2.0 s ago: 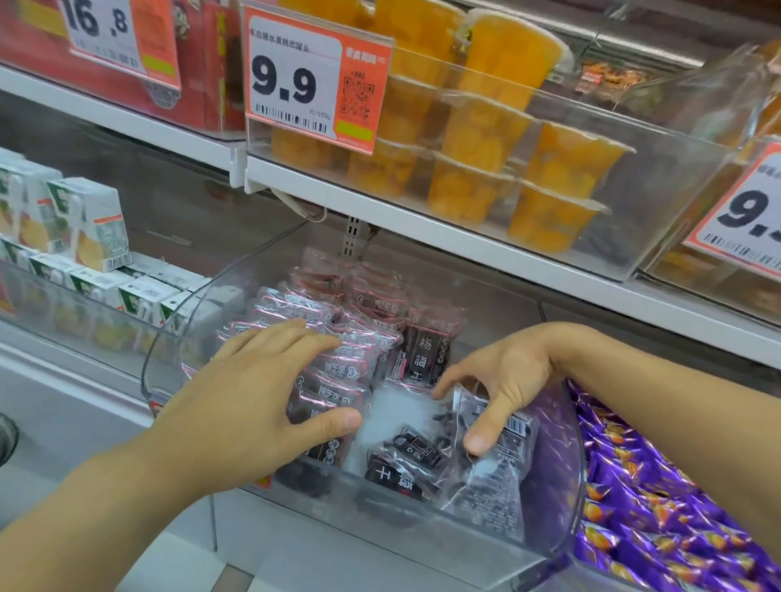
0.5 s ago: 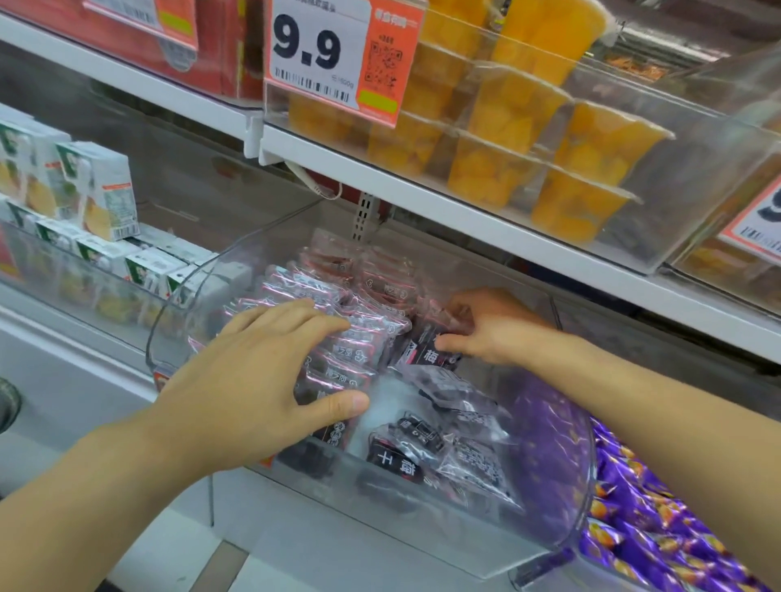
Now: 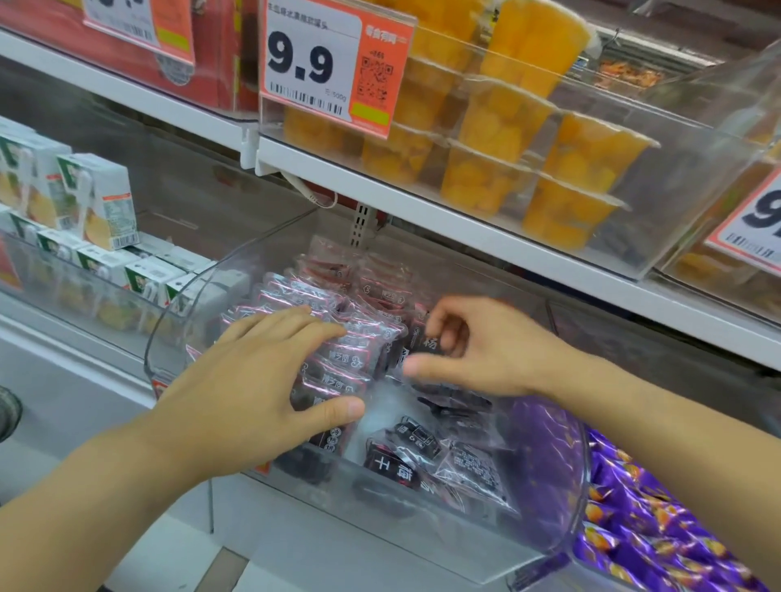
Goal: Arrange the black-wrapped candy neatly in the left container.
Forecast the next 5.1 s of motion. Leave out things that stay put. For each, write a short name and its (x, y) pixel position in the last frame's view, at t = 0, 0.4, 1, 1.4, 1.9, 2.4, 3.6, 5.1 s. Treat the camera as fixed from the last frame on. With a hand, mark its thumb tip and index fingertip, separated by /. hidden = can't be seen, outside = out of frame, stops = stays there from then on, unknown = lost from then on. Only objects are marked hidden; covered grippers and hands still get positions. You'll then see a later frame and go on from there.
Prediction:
black-wrapped candy packet: (449, 397) (436, 349) (431, 350) (447, 346) (461, 361) (460, 342) hidden hidden
black-wrapped candy packet: (469, 426) (469, 426) (469, 426) (469, 426) (427, 386) (415, 376) hidden hidden
black-wrapped candy packet: (473, 471) (473, 471) (473, 471) (473, 471) (473, 471) (473, 471) (437, 383) hidden
black-wrapped candy packet: (415, 438) (415, 438) (415, 438) (415, 438) (415, 438) (415, 438) (415, 438) (400, 405)
left hand: (363, 407)/(354, 317) (362, 404)/(352, 314) (383, 403)/(381, 319) (453, 457)/(452, 396) (403, 347)/(412, 354) (416, 341)/(418, 320) (403, 344)/(420, 343) (378, 357)/(387, 365)
right hand: (403, 367)/(431, 336) (442, 322)/(443, 303) (446, 347)/(460, 340) (444, 364)/(462, 363) (464, 351)/(470, 354) (455, 329)/(456, 326) (469, 348)/(445, 344) (462, 348)/(463, 342)

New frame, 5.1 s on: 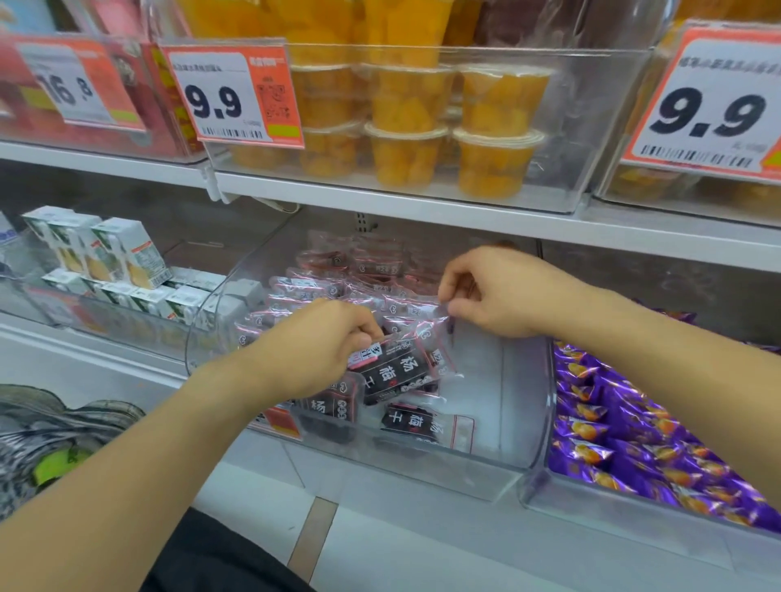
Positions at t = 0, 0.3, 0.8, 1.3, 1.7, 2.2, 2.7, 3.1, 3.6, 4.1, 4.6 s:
black-wrapped candy packet: (399, 366) (413, 361) (472, 346) (479, 341) (436, 358) (394, 395) (387, 394) (400, 393) (394, 394) (390, 391) (394, 386)
black-wrapped candy packet: (421, 425) (421, 425) (421, 425) (428, 418) (390, 373) (342, 392) (319, 380) (312, 391) stops
left hand: (366, 331)/(379, 335) (373, 318)/(390, 329) (442, 409)/(448, 384) (437, 433)/(423, 394) (386, 373)/(379, 346) (397, 341)/(387, 323) (311, 364)/(311, 358) (293, 366)/(293, 337) (250, 350)/(269, 353) (280, 356)/(281, 351) (297, 354)/(306, 316)
right hand: (443, 307)/(444, 301) (432, 316)/(425, 323) (462, 331)/(454, 312) (465, 328)/(458, 311) (428, 348)/(441, 326) (383, 380)/(405, 340) (388, 388)/(402, 342) (405, 380)/(419, 346) (400, 387)/(420, 347) (396, 388)/(417, 342) (391, 397)/(433, 298)

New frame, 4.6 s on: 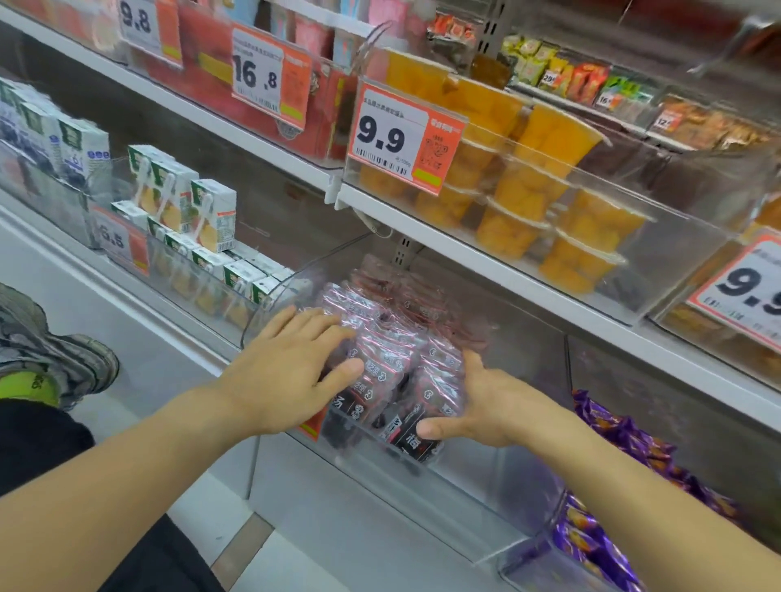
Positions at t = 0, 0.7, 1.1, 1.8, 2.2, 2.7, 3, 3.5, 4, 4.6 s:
black-wrapped candy packet: (421, 419) (427, 417) (427, 417) (427, 417) (427, 417) (427, 417) (427, 417) (427, 417) (424, 434) (416, 445)
left hand: (359, 359)/(358, 328) (356, 353)/(352, 337) (357, 351)/(352, 341) (355, 350)/(354, 337) (355, 352)/(355, 338) (354, 353)/(357, 340) (354, 354)/(353, 344) (359, 352)/(357, 334) (446, 394)/(442, 398) (414, 454)/(459, 378)
right hand: (415, 428)/(467, 353) (418, 310)/(417, 306) (404, 312)/(413, 307) (416, 308)/(418, 296) (456, 309)/(456, 318) (474, 328)/(478, 325) (472, 336)/(486, 330) (463, 346)/(472, 353) (450, 389)/(471, 332) (449, 400)/(461, 337)

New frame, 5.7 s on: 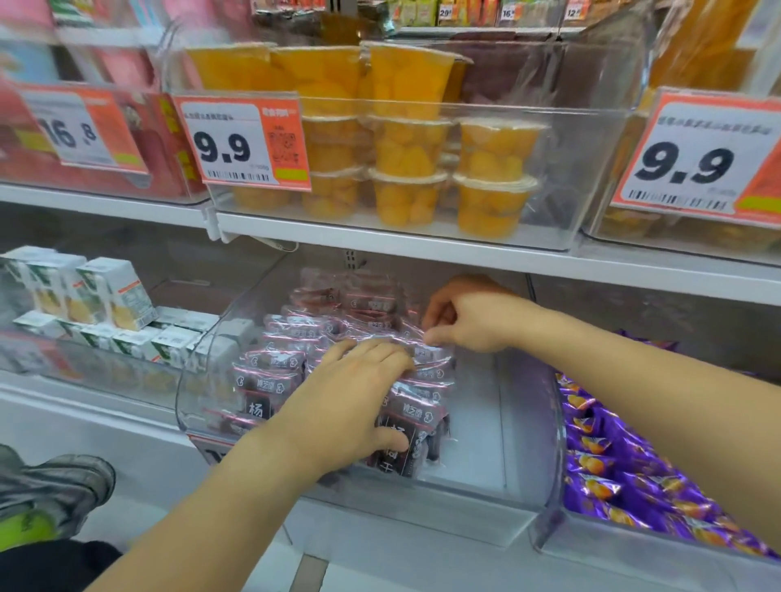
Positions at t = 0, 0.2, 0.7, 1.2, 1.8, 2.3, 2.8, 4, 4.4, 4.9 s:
black-wrapped candy packet: (405, 437) (403, 437) (402, 428) (398, 423) (404, 423) (403, 422) (401, 417) (408, 425) (407, 412) (398, 415)
left hand: (421, 436)/(427, 352) (418, 436)/(432, 334) (410, 421)/(433, 345) (413, 408)/(404, 343) (348, 421)/(341, 355) (345, 422)/(340, 353) (345, 416)/(343, 350) (349, 411)/(339, 351) (347, 418)/(342, 355) (345, 413)/(341, 358)
right hand: (421, 339)/(426, 330) (432, 334)/(429, 325) (420, 356)/(427, 315) (403, 442)/(418, 360) (391, 434)/(408, 336) (387, 434)/(421, 347) (387, 431)/(424, 305) (401, 452)/(422, 308) (384, 443)/(432, 314) (376, 417)/(428, 312)

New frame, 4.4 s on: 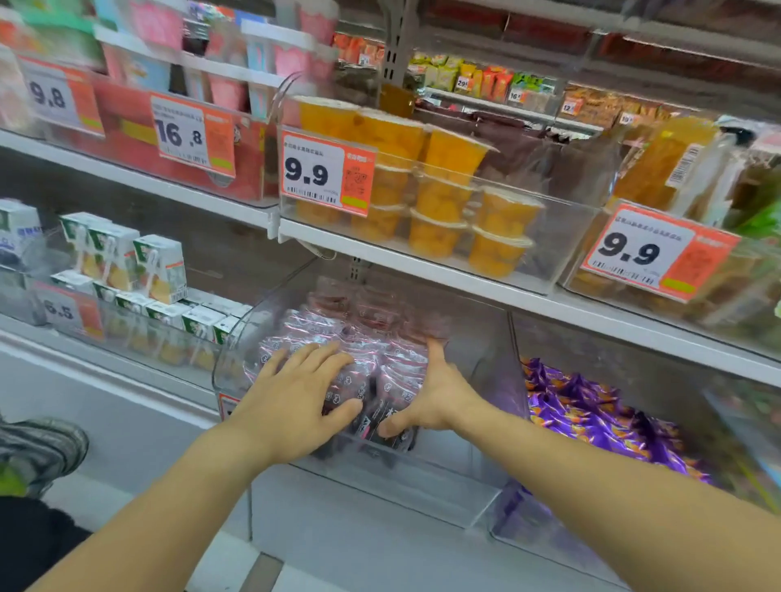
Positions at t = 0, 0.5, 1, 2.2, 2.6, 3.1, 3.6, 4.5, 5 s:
black-wrapped candy packet: (395, 413) (387, 415) (392, 415) (404, 398) (404, 398) (398, 384) (409, 381) stops
clear bin of black-wrapped candy: (369, 388) (369, 388) (369, 388) (377, 387) (382, 369) (376, 373) (378, 371) (378, 372) (369, 363)
clear bin of purple candy: (604, 446) (604, 446) (604, 446) (604, 446) (604, 446) (604, 446) (604, 446) (604, 446) (614, 460)
left hand: (359, 398)/(355, 352) (358, 395)/(353, 354) (358, 402)/(352, 348) (303, 430)/(310, 421) (323, 408)/(327, 400) (330, 409)/(331, 397) (341, 412)/(341, 391) (354, 402)/(366, 378) (593, 554)/(593, 530)
right hand: (378, 431)/(429, 333) (374, 408)/(424, 331) (389, 415)/(424, 330) (416, 439)/(412, 442) (415, 413)/(418, 420) (418, 377)/(431, 368) (416, 396)/(435, 358) (444, 387)/(441, 354) (704, 591)/(696, 555)

